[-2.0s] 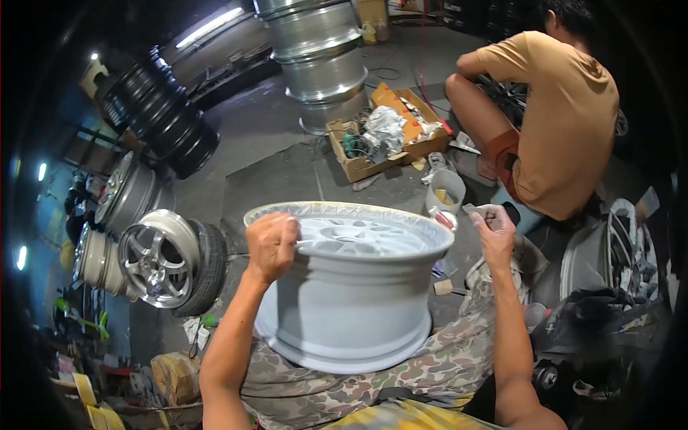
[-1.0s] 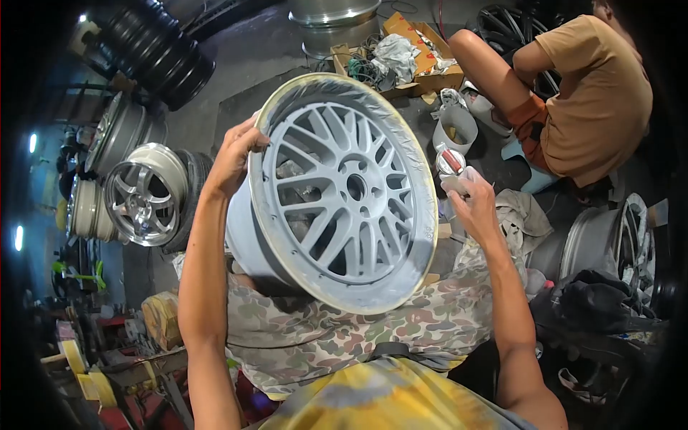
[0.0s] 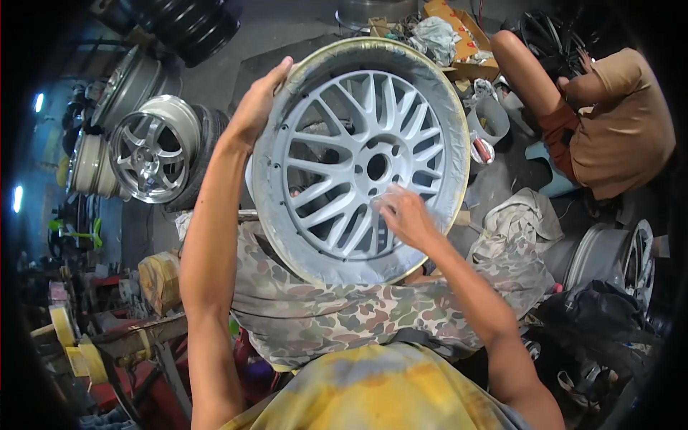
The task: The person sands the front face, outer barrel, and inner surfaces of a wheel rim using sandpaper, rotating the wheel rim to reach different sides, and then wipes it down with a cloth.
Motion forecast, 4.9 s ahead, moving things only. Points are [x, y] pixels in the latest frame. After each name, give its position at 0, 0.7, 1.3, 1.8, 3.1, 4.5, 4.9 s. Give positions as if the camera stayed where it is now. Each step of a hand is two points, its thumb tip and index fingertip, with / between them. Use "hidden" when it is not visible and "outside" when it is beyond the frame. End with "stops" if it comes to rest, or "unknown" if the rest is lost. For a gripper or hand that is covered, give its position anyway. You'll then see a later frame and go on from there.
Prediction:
grey primed multi-spoke wheel rim: [360, 163] [360, 161] [351, 167] [365, 161] [364, 165] [441, 170] [443, 144]
small piece of sandpaper: [380, 201] [364, 68] [402, 71] [365, 70] [343, 261] hidden hidden
beige wiping cloth: [520, 220] [520, 220] [520, 220] [520, 220] [520, 220] [520, 220] [542, 215]
left hand: [287, 57]/[311, 71] [300, 56]/[326, 74] [305, 53]/[331, 69] [303, 55]/[329, 73] [352, 58]/[360, 55] [421, 49]/[441, 43] [427, 123]/[416, 127]
right hand: [382, 203]/[383, 200] [370, 76]/[361, 69] [398, 74]/[391, 63] [373, 76]/[365, 67] [345, 263]/[351, 262] [528, 157]/[525, 161] [518, 225]/[533, 228]

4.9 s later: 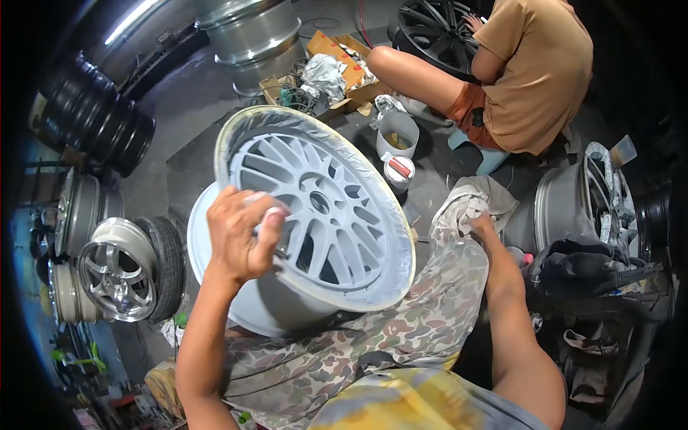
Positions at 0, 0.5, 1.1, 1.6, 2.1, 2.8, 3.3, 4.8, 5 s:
grey primed multi-spoke wheel rim: [306, 220] [288, 222] [279, 226] [266, 230] [263, 234] [266, 240] [268, 234] [264, 246] [254, 254]
beige wiping cloth: [471, 207] [455, 206] [383, 159] [364, 206] [299, 268] [331, 269] [283, 224] [277, 292] [293, 242]
left hand: [279, 213]/[279, 216] [194, 160]/[221, 184] [166, 168]/[183, 169] [185, 184]/[189, 180] [203, 167]/[211, 152] [219, 180]/[222, 158] [208, 169]/[217, 156] [202, 175]/[223, 168] [200, 179]/[221, 169]
right hand: [463, 219]/[481, 212] [465, 194]/[474, 196] [467, 101]/[446, 83] [372, 223]/[378, 200] [286, 237]/[288, 201] [328, 248]/[325, 228] [254, 251]/[255, 234] [246, 250]/[248, 238] [309, 148]/[320, 134]

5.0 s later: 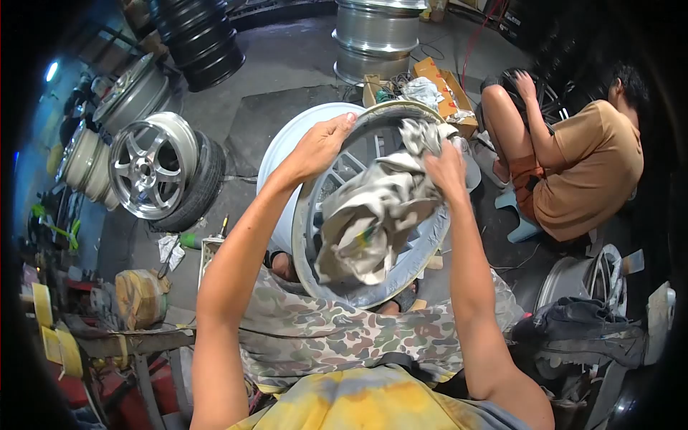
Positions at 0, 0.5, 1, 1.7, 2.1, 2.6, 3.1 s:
grey primed multi-spoke wheel rim: [355, 199] [370, 195] [366, 202] [369, 197] [366, 203] [350, 186] [316, 117]
beige wiping cloth: [378, 210] [372, 246] [410, 218] [405, 216] [444, 263] stops
left hand: [355, 114]/[360, 120] [350, 104]/[354, 117] [335, 139]/[349, 110] [341, 134]/[346, 113] [327, 120]/[332, 116] [294, 112]/[288, 98] [303, 55]/[305, 53]
right hand: [420, 146]/[430, 140] [343, 281]/[334, 275] [409, 205]/[398, 194] [417, 199]/[413, 195] [457, 256]/[463, 237] [367, 264]/[380, 250] [322, 66]/[346, 66]

